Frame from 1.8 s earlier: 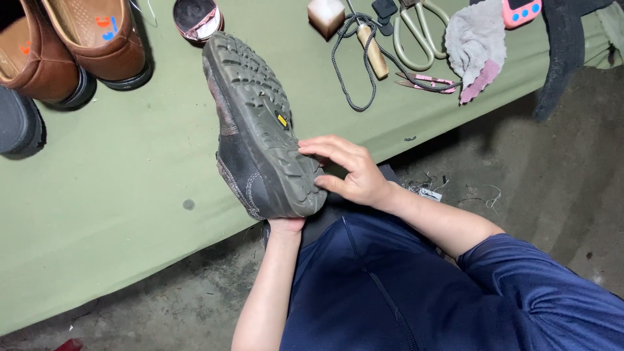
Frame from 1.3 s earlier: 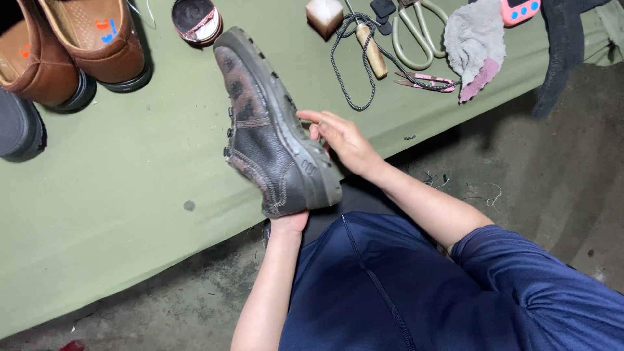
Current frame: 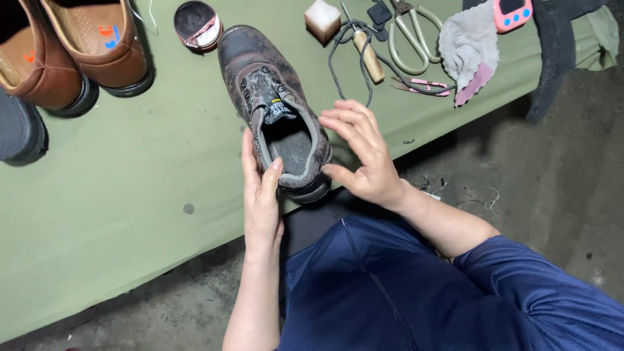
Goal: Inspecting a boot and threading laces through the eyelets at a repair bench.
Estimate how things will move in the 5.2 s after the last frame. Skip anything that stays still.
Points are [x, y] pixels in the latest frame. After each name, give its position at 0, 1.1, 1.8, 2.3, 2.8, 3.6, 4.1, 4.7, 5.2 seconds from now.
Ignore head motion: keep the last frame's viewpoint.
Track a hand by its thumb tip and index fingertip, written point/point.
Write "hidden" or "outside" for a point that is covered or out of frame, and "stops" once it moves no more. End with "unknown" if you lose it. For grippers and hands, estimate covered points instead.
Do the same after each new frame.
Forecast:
worn dark brown work boot: [276, 112] [279, 112] [280, 108] [284, 109] [283, 113] [284, 113] [284, 117] [272, 125] [268, 132]
left hand: [280, 157]/[244, 126] [285, 165]/[252, 135] [343, 189]/[263, 141] [314, 185]/[248, 142] [334, 196]/[266, 141] [341, 200]/[287, 152] [331, 203]/[281, 153] [291, 191]/[243, 151] [260, 214]/[252, 182]
right hand: [320, 167]/[321, 118] [329, 183]/[328, 163] [333, 132]/[306, 142] [333, 137]/[314, 143] [338, 142]/[321, 141] [389, 32]/[384, 32] outside [367, 21]/outside [314, 123]/[300, 108]

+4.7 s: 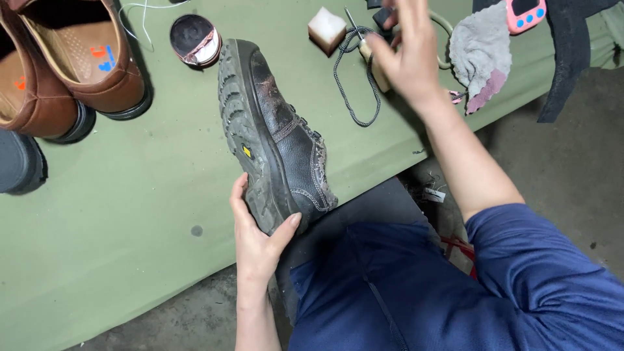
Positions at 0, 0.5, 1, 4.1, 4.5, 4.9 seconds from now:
black and grey striped shoelace: [357, 78] [357, 78] [357, 78] [438, 141] [398, 125] [372, 162]
left hand: [297, 217]/[245, 175] [265, 235]/[256, 202] [286, 224]/[275, 190] [289, 285]/[286, 280] [300, 243]/[277, 230] [307, 200]/[292, 187]
right hand: [371, 32]/outside [318, 142]/[303, 127] [332, 160]/[322, 119] unknown

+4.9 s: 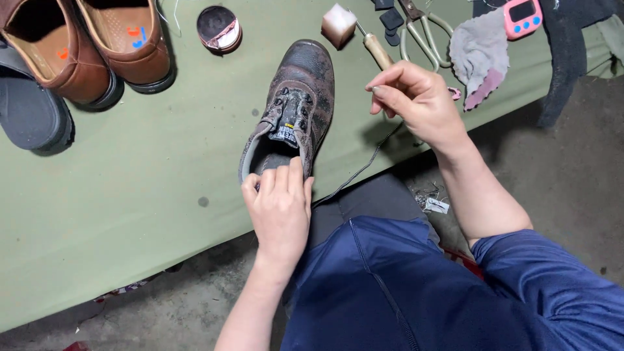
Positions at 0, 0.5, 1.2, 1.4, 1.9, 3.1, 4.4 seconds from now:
worn dark brown work boot: [291, 117] [290, 129] [314, 83] [315, 86] [315, 84] [316, 87] [311, 86]
black and grey striped shoelace: [374, 156] [357, 175] [373, 152] [371, 155] [372, 152] [345, 111] [365, 95]
left hand: [310, 177]/[298, 163] [215, 154]/[255, 126] [307, 114]/[311, 95] [330, 134]/[327, 120] [336, 130]/[336, 114] [325, 131]/[328, 118] [322, 149]/[320, 150]
right hand: [376, 87]/[372, 88] [365, 98]/[359, 103] [364, 109]/[353, 106] [353, 107]/[348, 103] [352, 105]/[348, 104] [348, 105]/[345, 104] [325, 145]/[318, 139]

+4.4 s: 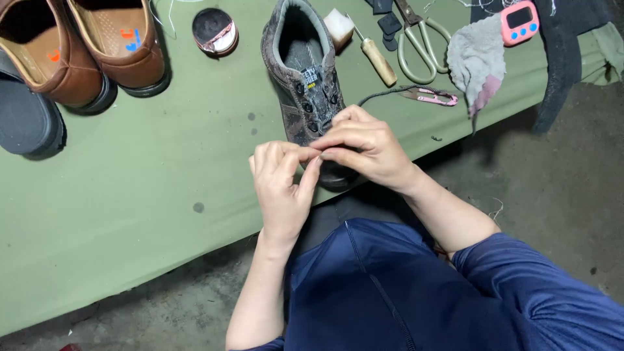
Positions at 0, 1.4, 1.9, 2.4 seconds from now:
black and grey striped shoelace: [363, 102] [317, 132] [314, 125] [273, 133]
left hand: [320, 157]/[318, 158] [315, 139]/[313, 130] [310, 128]/[308, 124] [214, 153]/[213, 158]
right hand: [322, 153]/[316, 146] [320, 124]/[320, 126] [317, 125]/[315, 116] [315, 127]/[314, 118]

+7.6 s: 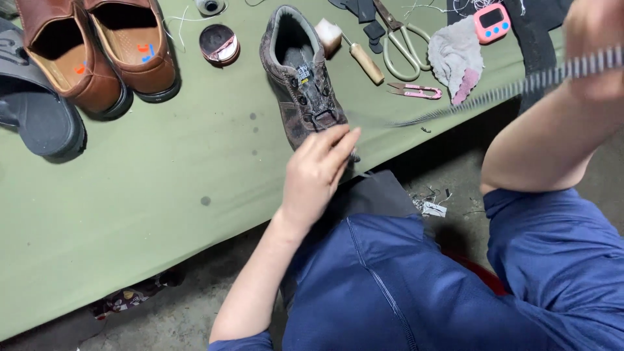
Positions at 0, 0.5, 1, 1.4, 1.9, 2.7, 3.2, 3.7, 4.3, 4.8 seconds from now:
black and grey striped shoelace: hidden [367, 159] [326, 112] [316, 117] [313, 116] [311, 115] [307, 108] [302, 140] [310, 159] [296, 151]
left hand: [347, 150]/[357, 132] [354, 186]/[358, 167] [308, 133]/[302, 123] [310, 108]/[296, 100] [310, 108]/[301, 104] [303, 105]/[301, 100] [284, 109]/[284, 108] [293, 158]/[291, 156] [300, 131]/[304, 123] [289, 139]/[290, 137]

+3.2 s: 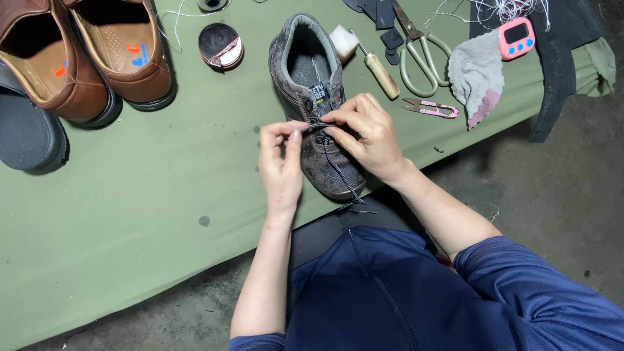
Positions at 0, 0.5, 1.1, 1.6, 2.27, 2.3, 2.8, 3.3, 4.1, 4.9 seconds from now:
worn dark brown work boot: [317, 105] [317, 105] [317, 105] [317, 105] [319, 108] [318, 109] [317, 111] [329, 117] [329, 117] [322, 112]
black and grey striped shoelace: [322, 132] [317, 173] [328, 201] [312, 189] [278, 156] [277, 157] [292, 176] [358, 103] [273, 153] [345, 134]
left hand: [295, 132]/[296, 130] [308, 194]/[306, 193] [313, 158]/[318, 150] [300, 167]/[302, 164] [230, 195]/[227, 196] [227, 196]/[224, 197] [268, 216]/[275, 206] [409, 53]/[426, 50] [199, 219]/[213, 200] [313, 145]/[314, 141]
right hand: [325, 125]/[324, 117] [319, 166]/[316, 149] [406, 312]/[389, 320] [430, 237]/[413, 247] [335, 182]/[354, 167] [335, 180]/[352, 166] [332, 168]/[327, 168] [334, 187]/[332, 176] [367, 108]/[363, 91] [451, 133]/[443, 124]

